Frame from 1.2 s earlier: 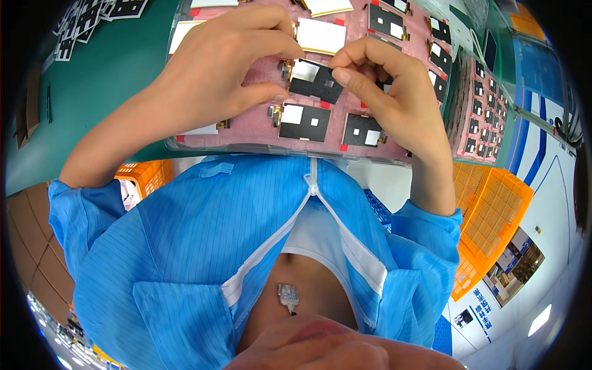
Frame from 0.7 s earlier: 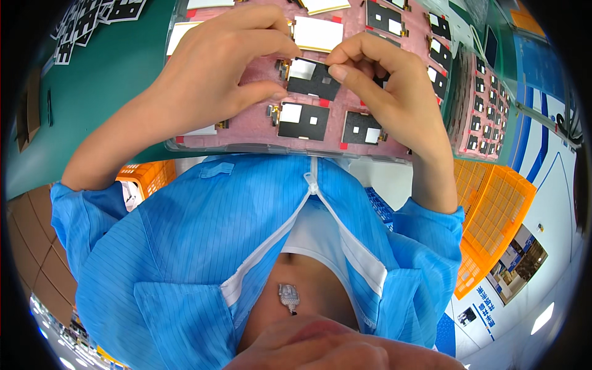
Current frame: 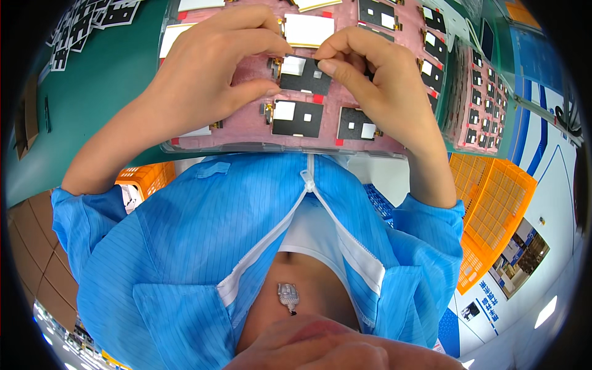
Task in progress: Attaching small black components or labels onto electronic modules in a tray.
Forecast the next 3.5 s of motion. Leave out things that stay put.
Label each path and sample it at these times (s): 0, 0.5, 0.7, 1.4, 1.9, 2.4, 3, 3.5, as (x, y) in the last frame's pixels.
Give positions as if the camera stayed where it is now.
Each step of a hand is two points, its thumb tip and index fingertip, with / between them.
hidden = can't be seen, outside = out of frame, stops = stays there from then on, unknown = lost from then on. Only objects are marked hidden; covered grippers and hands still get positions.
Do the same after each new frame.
left hand: (263, 91)/(286, 50) (264, 90)/(286, 49) (262, 89)/(286, 50) (262, 84)/(285, 49) outside outside outside outside
right hand: (327, 66)/(328, 60) (325, 68)/(328, 58) (324, 70)/(328, 60) (326, 68)/(337, 58) outside outside outside outside

